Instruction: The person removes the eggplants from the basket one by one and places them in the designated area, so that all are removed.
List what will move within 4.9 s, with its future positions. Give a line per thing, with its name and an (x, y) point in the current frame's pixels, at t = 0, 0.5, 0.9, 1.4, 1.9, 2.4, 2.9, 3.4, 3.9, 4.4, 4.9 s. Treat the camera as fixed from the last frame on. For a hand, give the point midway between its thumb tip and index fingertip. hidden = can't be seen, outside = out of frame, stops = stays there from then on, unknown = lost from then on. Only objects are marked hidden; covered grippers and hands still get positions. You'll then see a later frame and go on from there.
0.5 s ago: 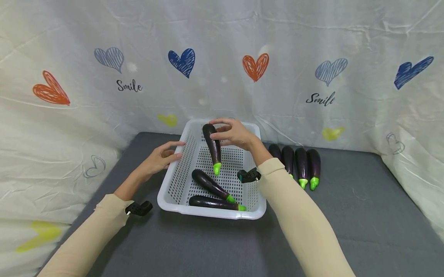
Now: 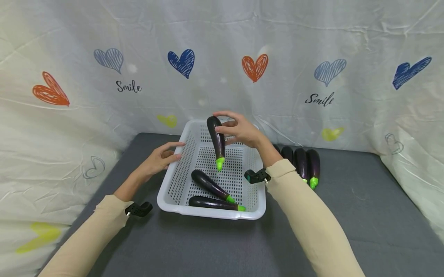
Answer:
purple eggplant with green stem: (218, 142) (225, 139) (231, 141) (239, 145) (252, 147) (270, 147) (286, 151) (301, 158) (312, 169) (323, 173) (328, 171)
right hand: (214, 122) (224, 122) (230, 124) (240, 128) (253, 132) (273, 132) (291, 136) (306, 143) (317, 153) (328, 159) (333, 158)

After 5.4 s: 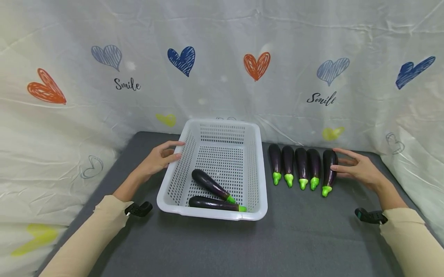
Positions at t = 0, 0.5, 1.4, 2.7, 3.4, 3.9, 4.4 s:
right hand: (332, 157) (330, 159) (337, 155) (289, 150) (261, 157) (241, 158) (224, 163)

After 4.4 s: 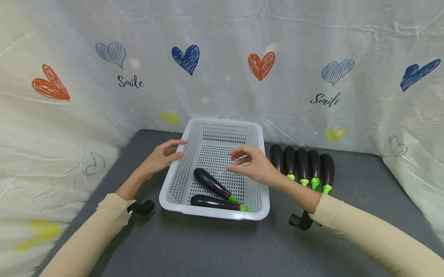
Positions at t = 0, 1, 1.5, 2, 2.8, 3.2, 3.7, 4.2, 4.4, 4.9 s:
purple eggplant with green stem: (213, 184) (213, 184) (213, 184) (214, 185) (210, 180) (210, 177) (215, 169) (221, 163) (226, 163) (236, 161)
right hand: (227, 163) (209, 173) (206, 177) (202, 181) (200, 175) (201, 171) (208, 162) (217, 154) (222, 154) (235, 145)

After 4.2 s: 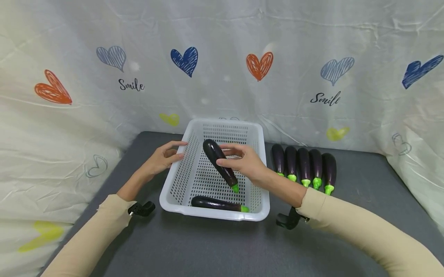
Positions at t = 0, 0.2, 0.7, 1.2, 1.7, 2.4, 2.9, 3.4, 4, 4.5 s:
purple eggplant with green stem: (221, 164) (225, 163) (235, 162) (246, 160) (254, 159) (261, 160) (274, 160) (296, 165) (314, 172) (326, 173)
right hand: (217, 155) (222, 155) (234, 145) (245, 142) (254, 142) (263, 142) (279, 142) (303, 148) (319, 156) (330, 159)

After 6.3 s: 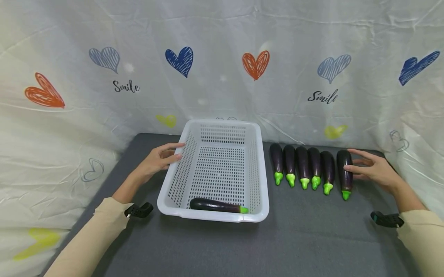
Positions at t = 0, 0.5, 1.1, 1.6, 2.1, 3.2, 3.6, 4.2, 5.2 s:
right hand: (347, 158) (346, 159) (344, 160) (352, 154) (331, 148) (277, 157) (262, 164) (236, 176) (206, 188)

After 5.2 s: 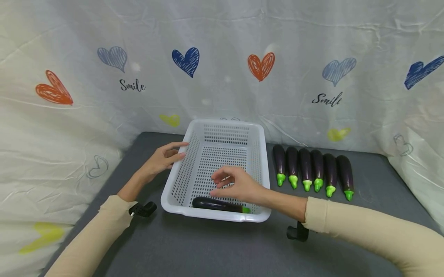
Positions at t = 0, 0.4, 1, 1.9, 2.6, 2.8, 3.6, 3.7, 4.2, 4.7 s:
purple eggplant with green stem: (219, 205) (219, 205) (219, 205) (217, 202) (216, 187) (216, 182) (237, 170) (238, 170) (243, 168) (246, 162)
right hand: (209, 187) (207, 189) (203, 197) (203, 197) (204, 179) (206, 171) (232, 152) (235, 152) (241, 150) (249, 141)

